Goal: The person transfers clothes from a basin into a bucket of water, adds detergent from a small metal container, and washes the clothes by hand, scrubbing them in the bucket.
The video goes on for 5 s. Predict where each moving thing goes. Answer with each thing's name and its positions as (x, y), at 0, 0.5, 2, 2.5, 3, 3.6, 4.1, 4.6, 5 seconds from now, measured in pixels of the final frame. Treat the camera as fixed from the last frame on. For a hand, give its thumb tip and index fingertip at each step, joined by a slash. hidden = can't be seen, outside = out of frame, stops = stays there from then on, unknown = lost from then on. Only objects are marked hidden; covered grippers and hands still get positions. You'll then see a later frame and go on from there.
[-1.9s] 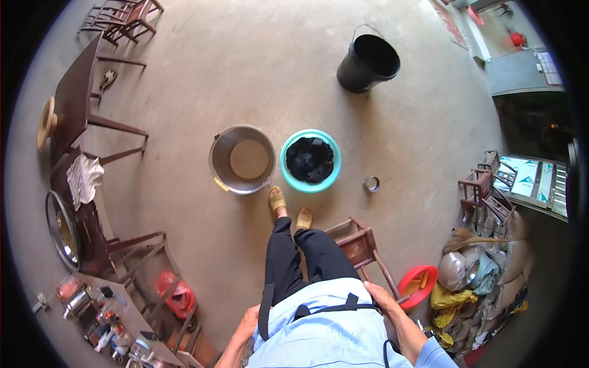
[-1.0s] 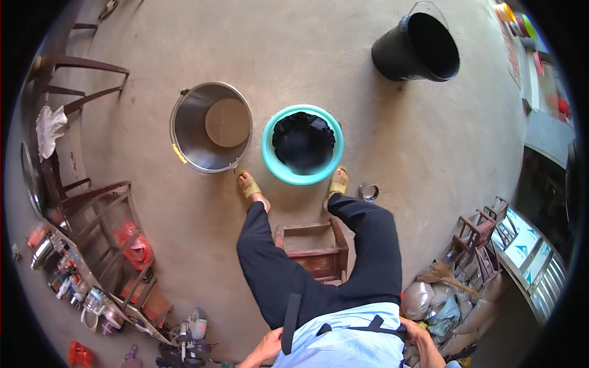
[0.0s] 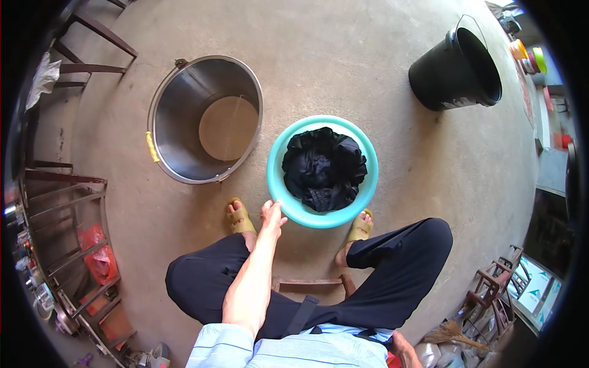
steel bucket with yellow handle grip: (206, 120) (206, 120) (259, 162) (294, 204) (256, 308) stops
turquoise plastic basin: (322, 171) (322, 171) (430, 140) (416, 153) (399, 157) (330, 159) (324, 157) (305, 169) (315, 152)
black clothes: (324, 168) (324, 168) (428, 139) (413, 153) (398, 154) (328, 148) (315, 159) (304, 198) (295, 192)
left hand: (279, 200)/(277, 198) (225, 188)/(214, 185) (263, 213)/(246, 201) (284, 230)/(271, 216) (251, 194)/(230, 171) (272, 153)/(282, 150) (251, 161)/(297, 143) (265, 143)/(288, 129) (266, 181)/(274, 169)
right hand: (385, 328)/(377, 330) (388, 259)/(402, 240) (438, 209)/(441, 206) (442, 226)/(446, 222) (443, 227)/(446, 216) (408, 195)/(411, 147) (403, 204)/(399, 179) (364, 238)/(363, 228) (389, 224)/(379, 219)

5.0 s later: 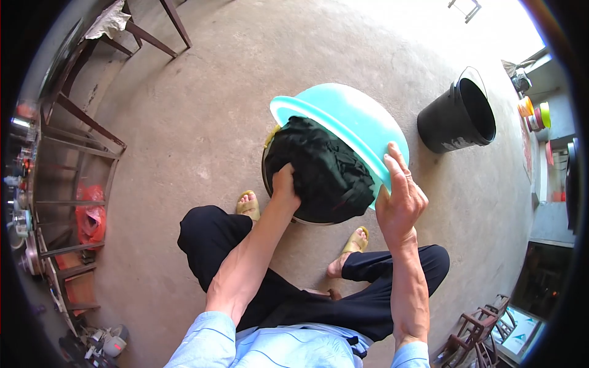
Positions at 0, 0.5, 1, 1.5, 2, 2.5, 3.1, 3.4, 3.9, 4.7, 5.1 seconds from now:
steel bucket with yellow handle grip: (299, 184) (299, 184) (299, 184) (299, 184) (380, 173) (380, 177) (370, 167) (357, 161) (353, 159) (327, 169) (313, 174)
turquoise plastic basin: (345, 133) (343, 133) (367, 124) (428, 134) (435, 212) (434, 191) stops
small metal detergent container: hidden hidden hidden hidden hidden (389, 267) (389, 244) (388, 233) (388, 222) (390, 220) (421, 187)
left hand: (298, 160)/(304, 155) (288, 169)/(283, 159) (303, 177)/(291, 164) (338, 205)/(326, 177) (336, 219)/(353, 206) (339, 218)/(357, 206) (340, 216)/(355, 206) (336, 217)/(351, 205) (343, 215)/(353, 205) (313, 223)/(330, 218) (310, 224)/(328, 219)
right hand: (395, 174)/(389, 157) (391, 170)/(384, 158) (423, 162)/(430, 150) (473, 185)/(482, 172) (435, 240)/(434, 241) (401, 260)/(410, 266) (387, 250)/(402, 241) (385, 237)/(397, 223) (381, 233)/(398, 212) (384, 232)/(395, 208) (420, 203)/(428, 167)

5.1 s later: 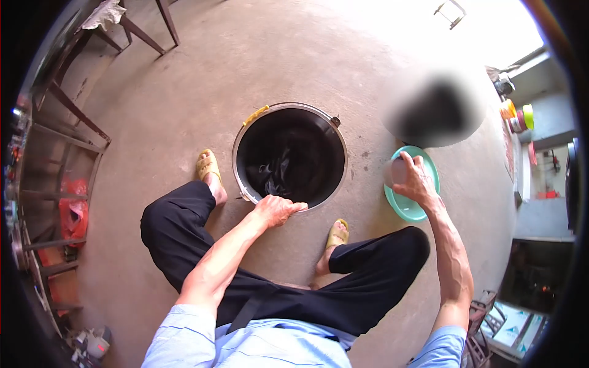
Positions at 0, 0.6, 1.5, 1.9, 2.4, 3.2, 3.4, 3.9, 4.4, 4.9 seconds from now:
steel bucket with yellow handle grip: (290, 158) (286, 195) (280, 211) stops
turquoise plastic basin: (412, 184) (412, 184) (412, 184) (412, 184) (412, 184) (412, 184) (408, 175) (332, 110) (324, 108) (324, 108)
black clothes: (283, 170) (283, 170) (283, 170) (283, 218) (284, 214) (273, 214) (275, 212) (292, 218) (289, 203) (278, 214)
small metal detergent container: (397, 172) (354, 184) (342, 173) stops
left hand: (288, 211)/(306, 206) (277, 249)/(292, 241) (247, 259)/(266, 257) (274, 234)/(279, 209) (279, 226)/(283, 209) (284, 228)/(282, 210) (280, 224)/(283, 211) (306, 243)/(303, 234) (282, 221)/(277, 221) (296, 214)/(297, 206)
right hand: (397, 188)/(403, 153) (352, 193)/(357, 169) (357, 154)/(359, 141) (296, 223)/(293, 209) (298, 222)/(295, 217) (399, 204)/(392, 204) (394, 194)/(393, 196) (342, 141)/(338, 147) (342, 188)/(336, 174) (342, 183)/(339, 173)

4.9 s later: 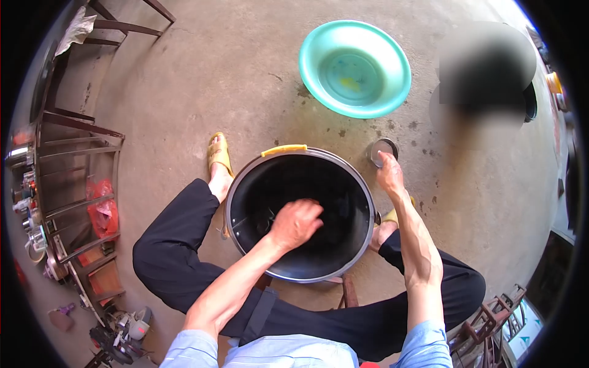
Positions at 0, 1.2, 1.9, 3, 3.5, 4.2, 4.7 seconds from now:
black clothes: (296, 221) (286, 244) (283, 238) (281, 260) (272, 273) (288, 232) (302, 222)
left hand: (319, 221)/(320, 211) (280, 247)/(263, 234) (278, 246)/(266, 238) (274, 281)/(268, 271) (257, 316)/(250, 303) (262, 247)/(253, 238) (275, 223)/(308, 224)
right hand: (383, 167)/(379, 154) (348, 270)/(353, 239) (335, 270)/(337, 244) (313, 252)/(304, 241) (301, 246)/(289, 242) (306, 238)/(308, 221) (307, 239)/(299, 224)

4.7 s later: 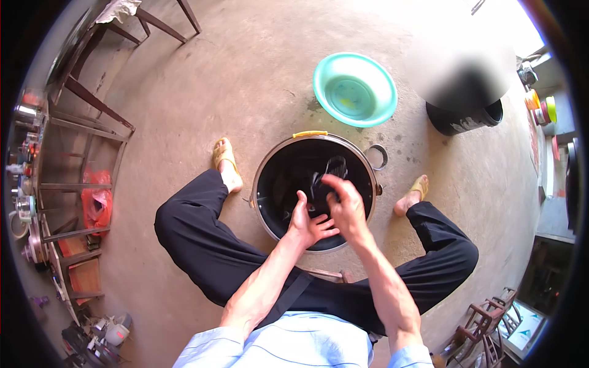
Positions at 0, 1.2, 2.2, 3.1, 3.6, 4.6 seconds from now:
black clothes: (324, 187) (320, 192) (307, 202) (312, 191) (309, 205) (321, 195)
left hand: (301, 189)/(324, 196) (305, 192)/(319, 190) (297, 184)/(315, 194) (310, 189)/(323, 195) (301, 185)/(319, 196) (313, 191)/(318, 200)
right hand: (331, 195)/(327, 180) (330, 180)/(331, 178) (294, 222)/(298, 216) (315, 199)/(320, 195) (299, 222)/(304, 215) (327, 188)/(338, 181)

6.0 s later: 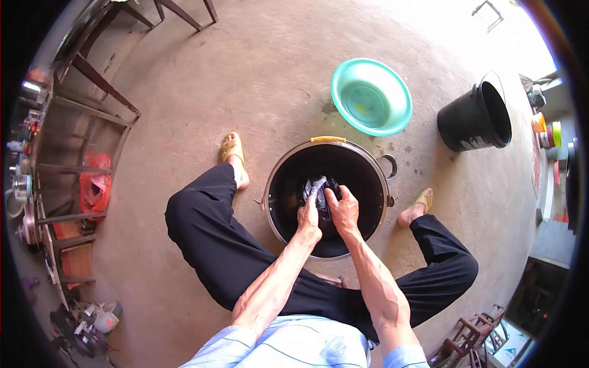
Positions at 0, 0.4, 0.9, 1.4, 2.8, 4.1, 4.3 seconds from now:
black clothes: (321, 194) (319, 206) (327, 200) (337, 194) (330, 203) (346, 213) (343, 213)
left hand: (311, 194)/(317, 195) (310, 191)/(324, 198) (313, 187)/(331, 191) (328, 198)/(341, 198) (318, 196)/(335, 193) (302, 203)/(301, 204) (307, 195)/(306, 195)
right hand: (327, 191)/(336, 191) (306, 227)/(314, 220) (318, 214)/(325, 201) (328, 203)/(332, 195) (317, 233)/(331, 201) (352, 234)/(355, 216) (350, 236)/(353, 218)

